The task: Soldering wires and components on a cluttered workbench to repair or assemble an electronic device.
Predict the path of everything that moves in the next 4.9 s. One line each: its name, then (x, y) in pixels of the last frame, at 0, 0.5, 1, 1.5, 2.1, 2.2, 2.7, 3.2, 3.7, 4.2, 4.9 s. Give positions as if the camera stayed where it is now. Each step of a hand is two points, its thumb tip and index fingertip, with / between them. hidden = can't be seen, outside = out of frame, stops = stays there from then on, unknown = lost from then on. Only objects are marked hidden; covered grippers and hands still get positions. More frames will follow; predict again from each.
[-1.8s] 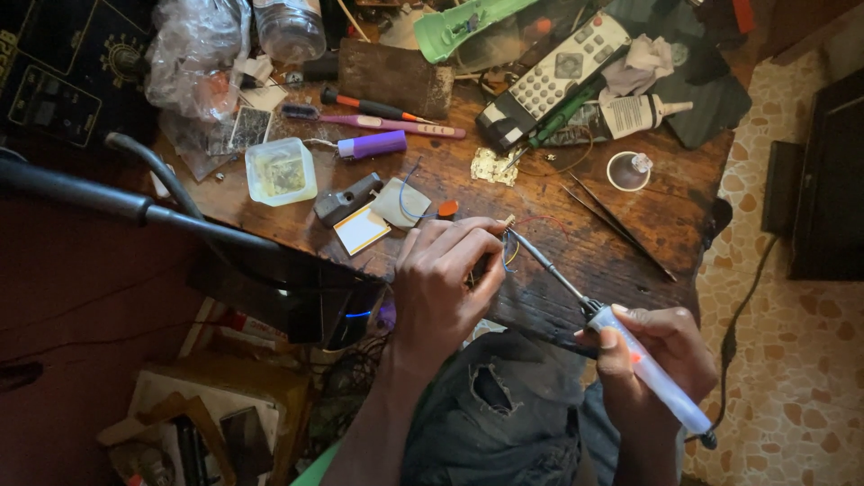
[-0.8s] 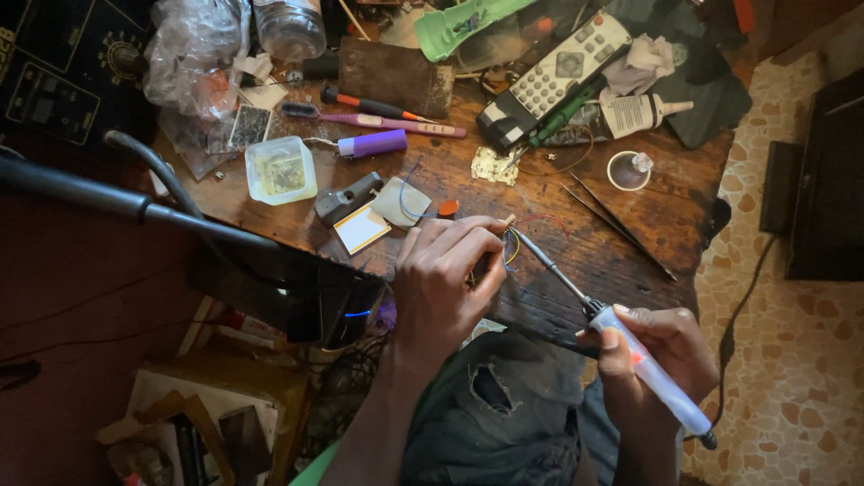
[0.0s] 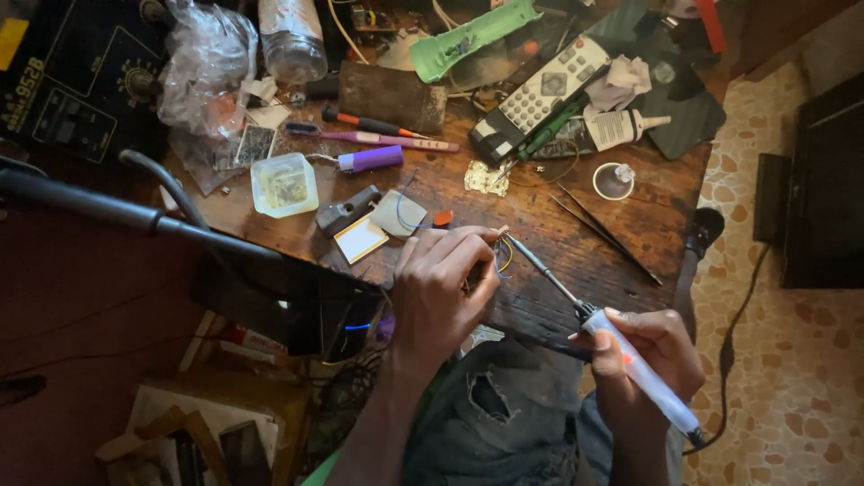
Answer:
soldering iron with translucent handle: (605, 332) (611, 330) (615, 329) (615, 333) (617, 336) (617, 334) (619, 334) (624, 333) (625, 334) (625, 333) (699, 339)
bundle of thin coloured wires with small components: (497, 258) (500, 257) (491, 271) (477, 279) (477, 279) (477, 279) (477, 279) (475, 279) (473, 277) (474, 272) (482, 282)
small orange button cap: (443, 219) (443, 219) (443, 219) (443, 219) (427, 209) (428, 212) (410, 220) (392, 229) stops
left hand: (489, 259)/(486, 268) (495, 257)/(493, 262) (486, 254)/(482, 254) (404, 228)/(405, 209) (412, 224)/(415, 221) (415, 224)/(414, 218) (398, 225)/(410, 214) (384, 235)/(374, 248) (396, 227)/(396, 236) (383, 227)/(398, 228) (569, 263)/(583, 232)
right hand: (603, 331)/(608, 325) (611, 331)/(617, 325) (621, 329)/(625, 324) (622, 332)/(624, 325) (620, 335)/(623, 324) (619, 336)/(623, 324) (622, 338)/(628, 325) (628, 338)/(630, 325) (629, 335)/(634, 324) (629, 336)/(635, 325) (699, 352)/(721, 340)

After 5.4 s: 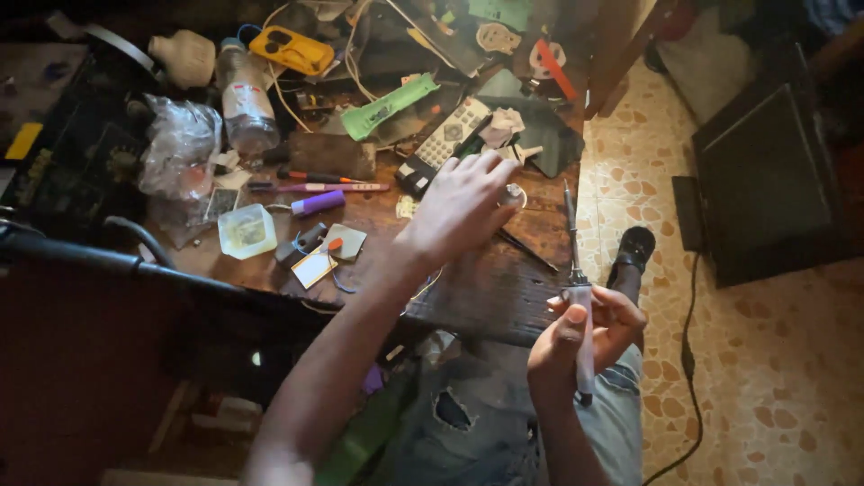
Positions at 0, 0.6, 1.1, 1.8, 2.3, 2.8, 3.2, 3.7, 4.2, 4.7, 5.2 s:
soldering iron with translucent handle: (579, 294) (568, 295) (554, 295) (552, 290) (547, 274) (567, 260) (577, 235) (570, 236) stops
small round torch reflector with LED: (513, 197) (467, 219) (465, 227) stops
left hand: (518, 208)/(520, 168) (469, 222)/(466, 211) (469, 267)/(477, 249) (449, 242)/(451, 239) (449, 212)/(446, 209) (444, 215)/(441, 215) (453, 217)/(449, 209) stops
right hand: (579, 314)/(596, 297) (569, 313)/(587, 294) (553, 307)/(574, 292) (549, 300)/(568, 285) (552, 279)/(556, 268) (573, 263)/(577, 246) (588, 221)/(584, 232) (581, 221)/(570, 233) (579, 224)/(568, 234) (575, 223)/(567, 236) (572, 227)/(567, 239)

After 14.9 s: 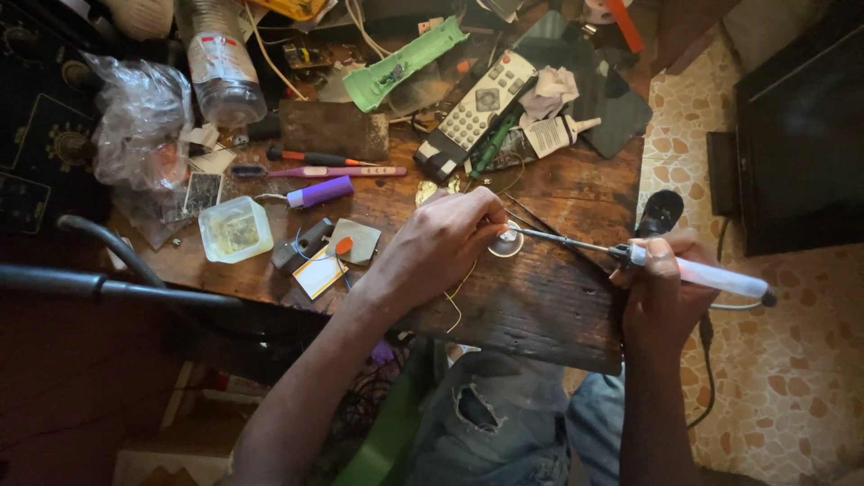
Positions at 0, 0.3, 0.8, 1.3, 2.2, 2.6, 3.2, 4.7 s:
soldering iron with translucent handle: (641, 257) (641, 257) (648, 257) (655, 254) (686, 299) (691, 324) (680, 329) (659, 223)
bundle of thin coloured wires with small components: (456, 289) (456, 289) (457, 288) (457, 287) (457, 290) (457, 290) (455, 286) (462, 310)
left hand: (505, 227)/(493, 226) (505, 227)/(494, 226) (507, 228)/(492, 225) (507, 227)/(493, 224) (505, 223)/(494, 221) (506, 223)/(494, 221) (461, 189)/(469, 189) (456, 310)/(452, 290)
right hand: (654, 243)/(650, 256) (654, 242)/(643, 253) (664, 246)/(651, 252) (681, 246)/(659, 253) (713, 299)/(698, 297) (724, 334)/(704, 321) (711, 336)/(689, 320) (685, 237)/(676, 206)

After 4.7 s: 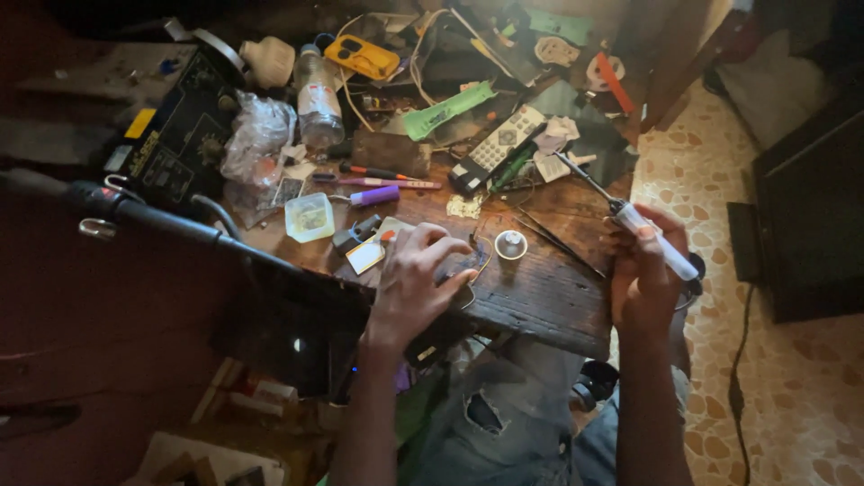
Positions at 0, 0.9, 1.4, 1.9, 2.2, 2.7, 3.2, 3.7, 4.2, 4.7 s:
soldering iron with translucent handle: (629, 219) (630, 221) (627, 221) (628, 221) (628, 219) (629, 220) (630, 220) (633, 256) (616, 260) (615, 270)
bundle of thin coloured wires with small components: (473, 267) (473, 267) (475, 264) (486, 269) (489, 267) (478, 264) (469, 268) (467, 278) stops
left hand: (469, 276)/(467, 255) (468, 254)/(467, 252) (469, 275)/(470, 266) (489, 285)/(494, 275) (488, 287)/(485, 284) (481, 277)/(488, 251) (483, 241)/(482, 237) (496, 240)/(502, 234) stops
right hand: (646, 227)/(643, 208) (645, 228)/(639, 207) (643, 230)/(639, 207) (646, 229)/(640, 207) (646, 229)/(640, 207) (648, 230)/(642, 209) (649, 230)/(643, 209) (632, 265)/(650, 248) (623, 262)/(625, 252) (627, 263)/(621, 265)

